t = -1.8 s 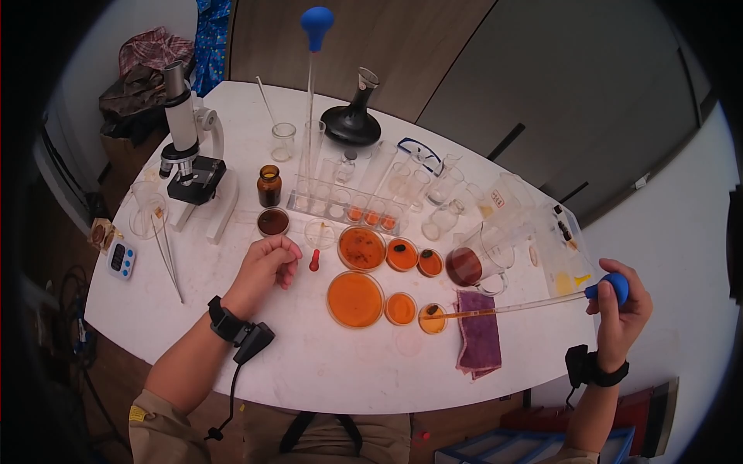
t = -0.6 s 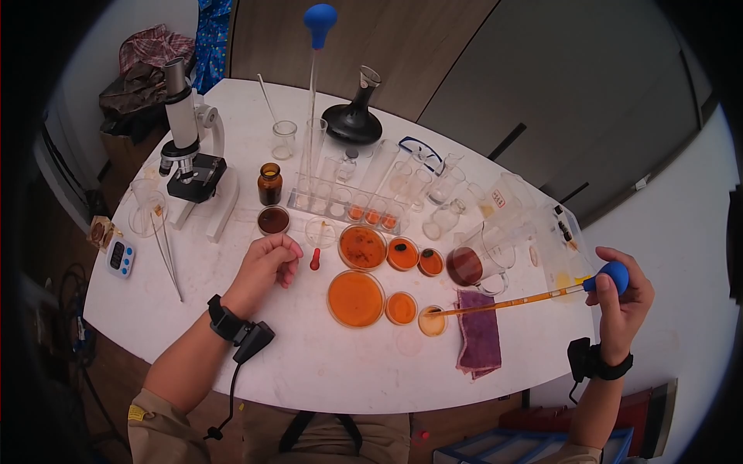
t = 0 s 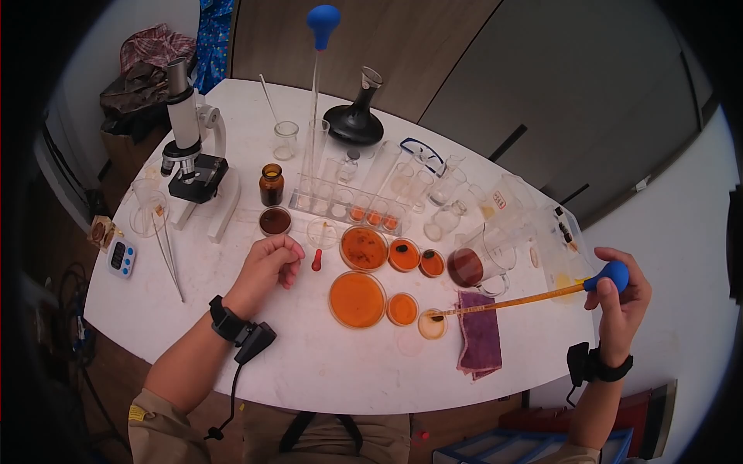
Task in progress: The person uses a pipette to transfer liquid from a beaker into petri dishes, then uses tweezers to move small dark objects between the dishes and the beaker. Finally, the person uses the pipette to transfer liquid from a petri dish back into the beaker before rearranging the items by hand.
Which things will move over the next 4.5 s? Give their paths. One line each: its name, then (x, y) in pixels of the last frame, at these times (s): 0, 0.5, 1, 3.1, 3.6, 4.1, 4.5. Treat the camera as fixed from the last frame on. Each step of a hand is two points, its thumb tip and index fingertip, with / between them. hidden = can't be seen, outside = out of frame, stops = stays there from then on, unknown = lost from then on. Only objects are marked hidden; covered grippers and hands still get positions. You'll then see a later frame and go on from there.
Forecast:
long glass pipette with blue bulb: (531, 298) (552, 306) (614, 245) (580, 247) stops
right hand: (601, 277)/(599, 255) (637, 289)/(627, 268) (695, 252)/(686, 238) (649, 231)/(644, 226) unknown

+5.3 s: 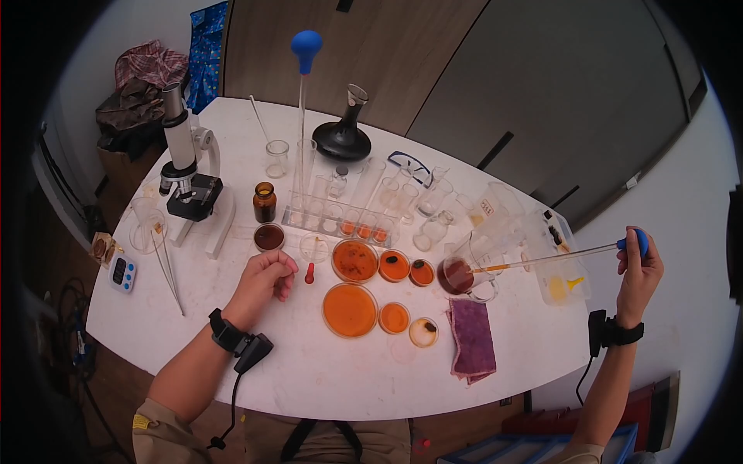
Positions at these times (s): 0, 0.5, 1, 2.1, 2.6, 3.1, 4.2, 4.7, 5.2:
long glass pipette with blue bulb: (563, 255) (563, 257) (565, 248) hidden (561, 246) (562, 247) (586, 261) (552, 321) (531, 324)

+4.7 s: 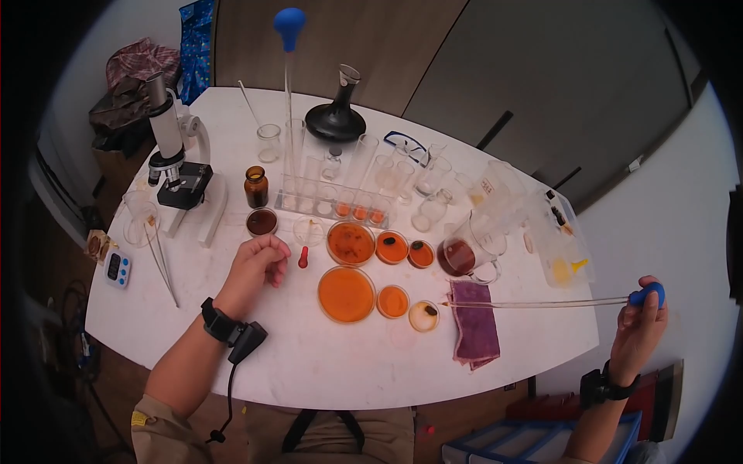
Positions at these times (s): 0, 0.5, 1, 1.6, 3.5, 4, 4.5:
long glass pipette with blue bulb: (557, 304) (536, 307) (526, 295) (524, 286) (517, 281) (517, 287) (518, 292)
right hand: (654, 290)/(645, 279) (625, 286)/(616, 279) (610, 270)/(602, 265) (600, 252)/(592, 244) (587, 243)/(586, 231) unknown

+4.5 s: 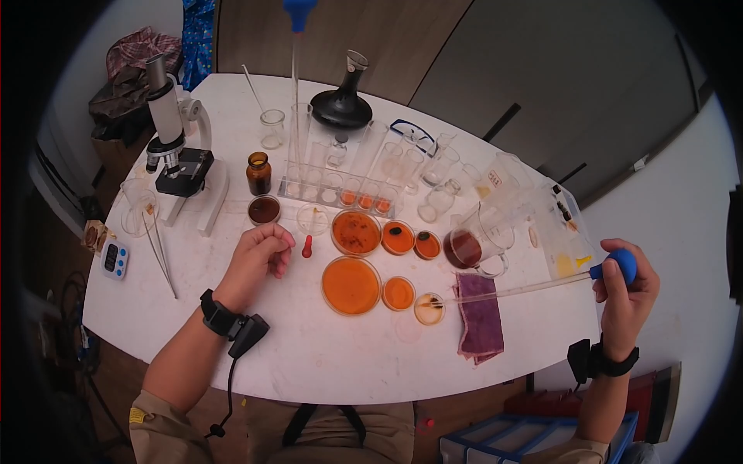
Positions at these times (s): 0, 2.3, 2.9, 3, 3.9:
long glass pipette with blue bulb: (529, 288) (541, 277) (542, 279) (542, 279) (549, 289)
right hand: (606, 259)/(605, 246) (607, 236)/(602, 221) (610, 242)/(603, 223) (610, 243)/(603, 224) (633, 257)/(623, 241)

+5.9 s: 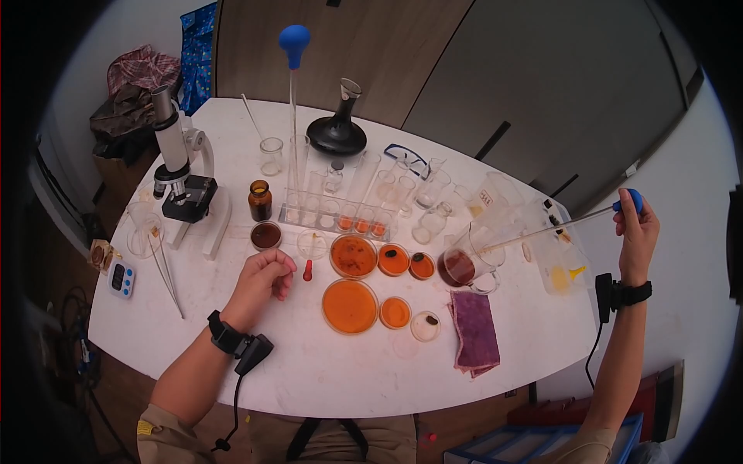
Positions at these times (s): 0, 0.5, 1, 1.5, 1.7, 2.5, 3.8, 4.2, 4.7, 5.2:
long glass pipette with blue bulb: (563, 225) (567, 225) (570, 227) (579, 225) (583, 227) (541, 313) (511, 349) (507, 350) (498, 342) (497, 342)
right hand: (624, 192)/(619, 196) (628, 196)/(622, 201) (632, 199)/(626, 204) (645, 202)/(639, 204) (650, 206)/(644, 208) (640, 306)/(629, 294) (606, 383)/(595, 345) (603, 379)/(593, 348) (598, 368)/(595, 345) (599, 359)/(596, 338)

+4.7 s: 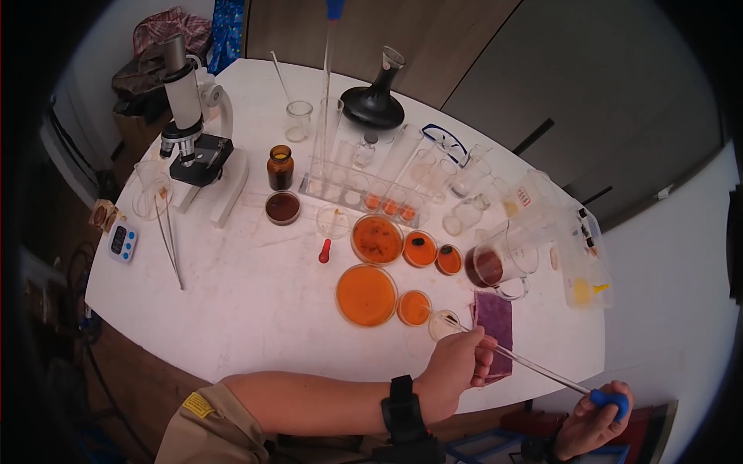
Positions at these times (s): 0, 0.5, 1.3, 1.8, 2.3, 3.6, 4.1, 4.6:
long glass pipette with blue bulb: (522, 361) (521, 360) (526, 348) (521, 341) (523, 349) (523, 357) (564, 356) (586, 350)
left hand: (481, 330)/(491, 346) (476, 331)/(487, 348) (473, 324)/(483, 342) (474, 322)/(483, 347) (526, 367)/(532, 340) (520, 366)/(512, 353) (567, 384)/(572, 363) (569, 380)/(588, 338)
right hand: (615, 406)/(616, 380) (618, 397)/(619, 373) (623, 385)/(626, 345) (622, 383)/(624, 341) (620, 397)/(622, 350) (615, 411)/(616, 375) (613, 460)/(622, 419) (614, 444)/(628, 411)

